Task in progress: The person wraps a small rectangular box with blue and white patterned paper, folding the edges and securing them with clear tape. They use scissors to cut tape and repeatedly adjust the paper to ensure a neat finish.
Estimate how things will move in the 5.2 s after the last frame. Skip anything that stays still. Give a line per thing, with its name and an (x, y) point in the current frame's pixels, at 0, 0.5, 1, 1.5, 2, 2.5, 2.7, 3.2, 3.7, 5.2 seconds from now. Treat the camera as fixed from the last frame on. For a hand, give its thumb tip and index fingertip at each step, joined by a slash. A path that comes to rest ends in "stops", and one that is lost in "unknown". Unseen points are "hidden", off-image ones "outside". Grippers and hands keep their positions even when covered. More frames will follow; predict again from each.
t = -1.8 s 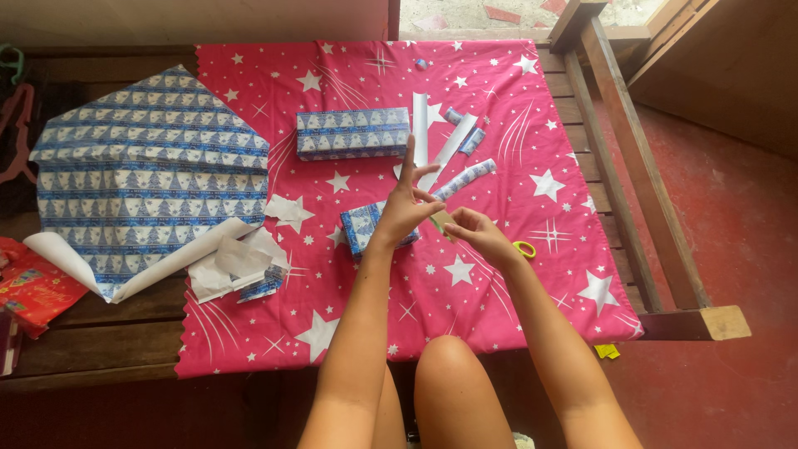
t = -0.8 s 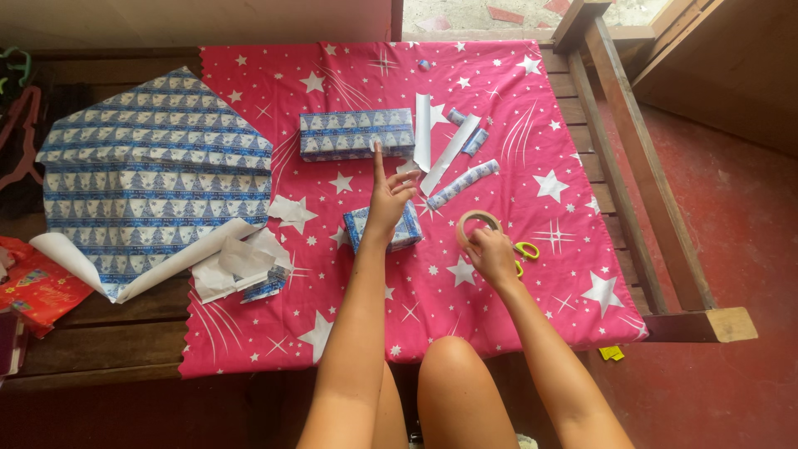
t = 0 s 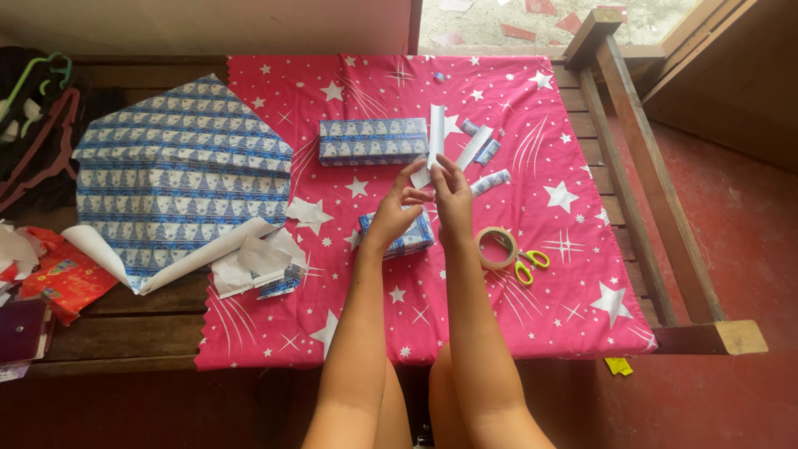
small box wrapped in blue and white paper: (399, 233) (399, 233) (399, 233) (399, 233) (397, 231) (394, 234) (393, 229) (385, 222) (394, 221) (385, 208)
left hand: (419, 209)/(420, 162) (401, 211)/(416, 180) (405, 211)/(415, 185) (389, 195)/(369, 152) (394, 211)/(360, 171) (383, 214)/(346, 175) (375, 206)/(329, 180) (338, 197)/(290, 183) (375, 226)/(329, 183) (353, 217)/(306, 197)
right hand: (437, 170)/(438, 158) (421, 186)/(420, 174) (424, 189)/(421, 180) (433, 199)/(436, 188) (412, 232)/(440, 219) (403, 237)/(427, 216) (400, 231)/(427, 192) (389, 243)/(398, 176) (427, 217)/(434, 189) (416, 206)/(430, 195)

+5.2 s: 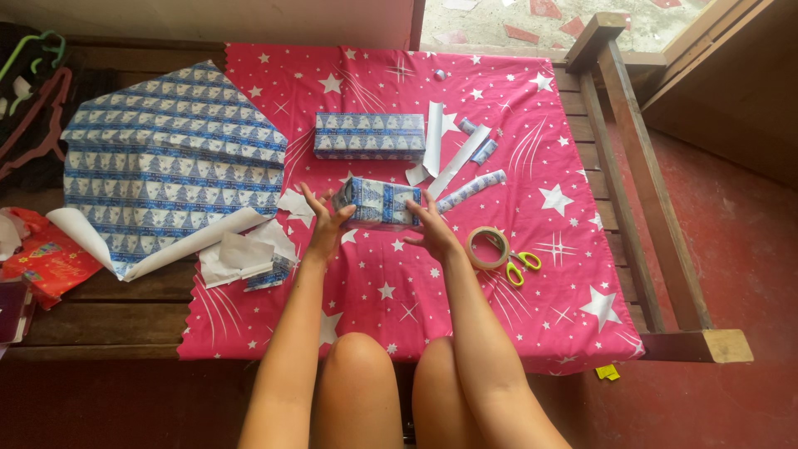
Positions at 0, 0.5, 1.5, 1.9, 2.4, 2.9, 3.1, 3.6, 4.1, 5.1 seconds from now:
small box wrapped in blue and white paper: (380, 203) (384, 210) (391, 231) stops
left hand: (347, 210)/(301, 189) (344, 207)/(295, 194) (369, 223)/(316, 196) (368, 222)/(316, 197) (384, 200)/(397, 186) (402, 210)/(412, 191) (400, 211)/(406, 199) (406, 219)/(378, 196) (404, 222)/(384, 201) (403, 222)/(387, 205)
right hand: (411, 202)/(426, 192) (407, 211)/(425, 194) (415, 221)/(440, 205) (422, 213)/(440, 202) (443, 182)/(434, 176) (422, 190)/(419, 184) (433, 181)/(431, 176) (421, 214)/(419, 206) (415, 225)/(414, 216) (413, 227)/(414, 219)

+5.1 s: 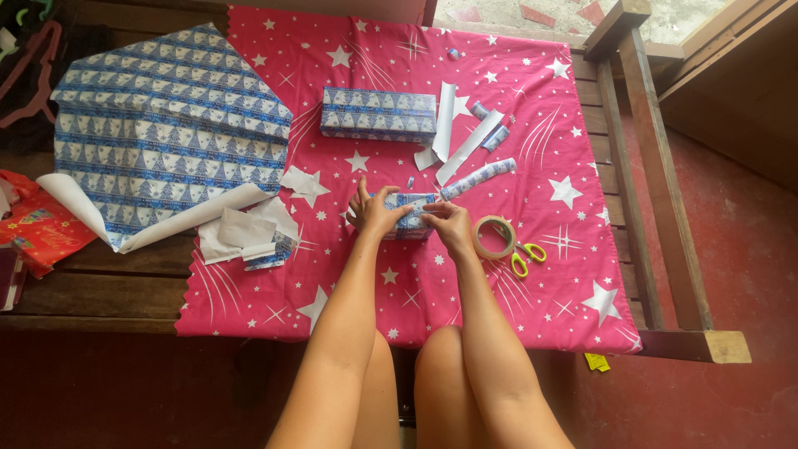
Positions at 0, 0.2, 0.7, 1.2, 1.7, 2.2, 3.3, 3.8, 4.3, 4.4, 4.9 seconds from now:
right hand: (423, 216)/(424, 207) (423, 216)/(424, 208) (423, 217)/(424, 208) (420, 218)/(425, 209) (419, 217)/(423, 209) (417, 217)/(421, 209) (420, 211)/(428, 206) (422, 213)/(438, 200) (429, 215)/(438, 202) (436, 211)/(446, 201) (427, 217)/(440, 215)

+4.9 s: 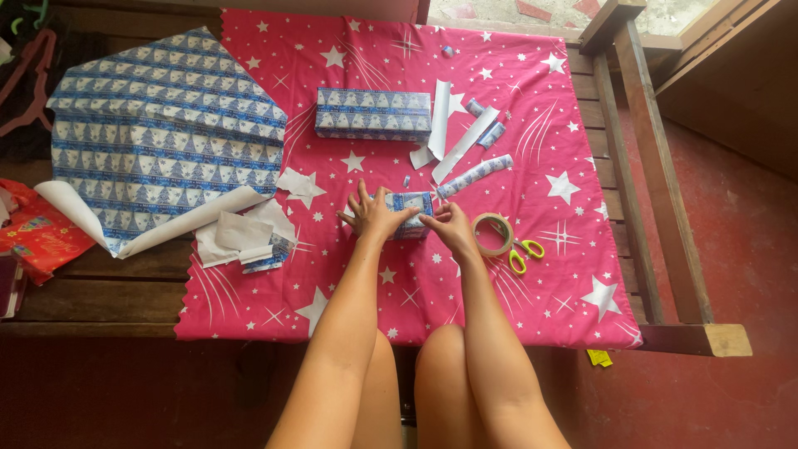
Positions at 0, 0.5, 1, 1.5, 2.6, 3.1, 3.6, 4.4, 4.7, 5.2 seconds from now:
left hand: (419, 214)/(382, 188) (417, 213)/(381, 188) (406, 205)/(376, 177) (371, 196)/(375, 169) (348, 196)/(347, 185) (376, 209)/(348, 206) (370, 213)/(359, 197) stops
right hand: (423, 216)/(436, 213) (420, 227)/(433, 219) (422, 222)/(438, 192) (425, 195)/(425, 186) (406, 192)/(407, 189) (394, 205)/(394, 200) (391, 210)/(391, 205) (379, 221)/(383, 215) stops

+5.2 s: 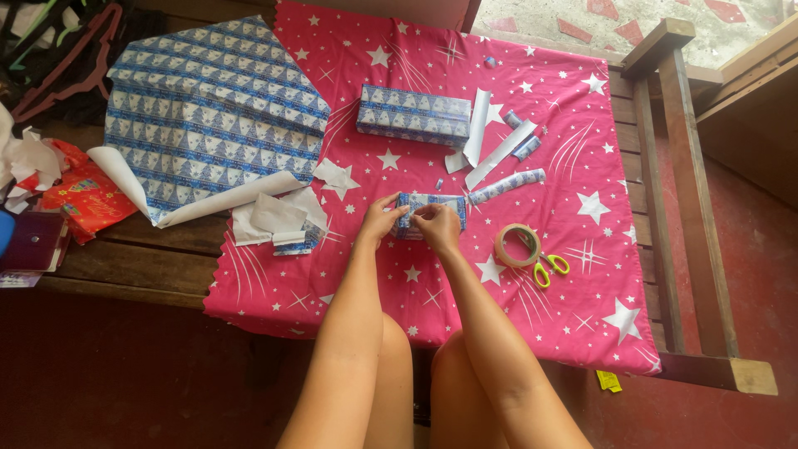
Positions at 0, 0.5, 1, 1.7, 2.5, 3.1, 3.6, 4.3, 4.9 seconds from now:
left hand: (408, 207)/(400, 191) (407, 207)/(398, 194) (409, 212)/(397, 192) (409, 212)/(397, 193) (408, 210)/(397, 191) (414, 224)/(394, 192) (412, 196)/(404, 178) (408, 200)/(409, 160) (400, 197)/(411, 190)
right hand: (413, 216)/(419, 213) (412, 217)/(419, 214) (412, 216)/(418, 214) (411, 220)/(433, 205) (413, 225)/(426, 200) (450, 217)/(465, 202) (460, 209)/(461, 201) (444, 211)/(443, 203) (442, 218)/(442, 208)

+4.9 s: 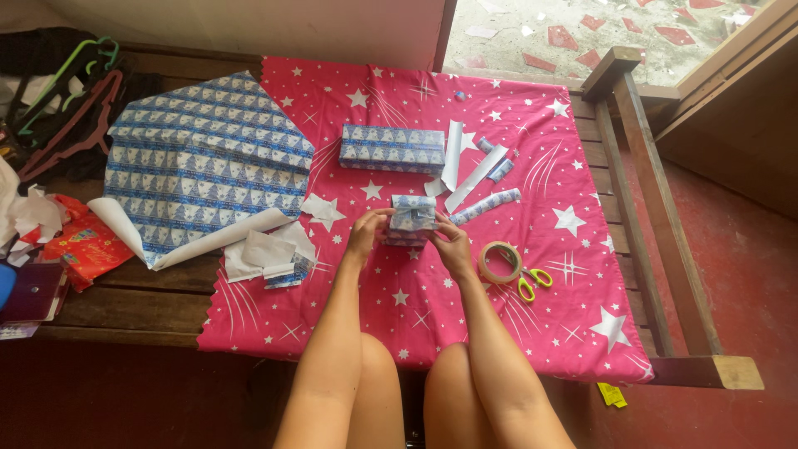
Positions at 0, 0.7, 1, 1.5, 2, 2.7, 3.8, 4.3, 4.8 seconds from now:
left hand: (384, 217)/(394, 210) (393, 214)/(392, 207) (391, 211)/(391, 205) (394, 211)/(386, 208) (405, 239)/(400, 222) (399, 221)/(397, 217) (397, 220)/(387, 196) (396, 216)/(390, 198) (393, 210)/(393, 195)
right hand: (425, 234)/(424, 225) (423, 230)/(429, 214) (420, 221)/(419, 214) (418, 221)/(420, 215) (433, 206)/(422, 211) (427, 216)/(425, 212) (429, 213)/(428, 209) (431, 210)/(426, 208) (433, 215)/(434, 198)

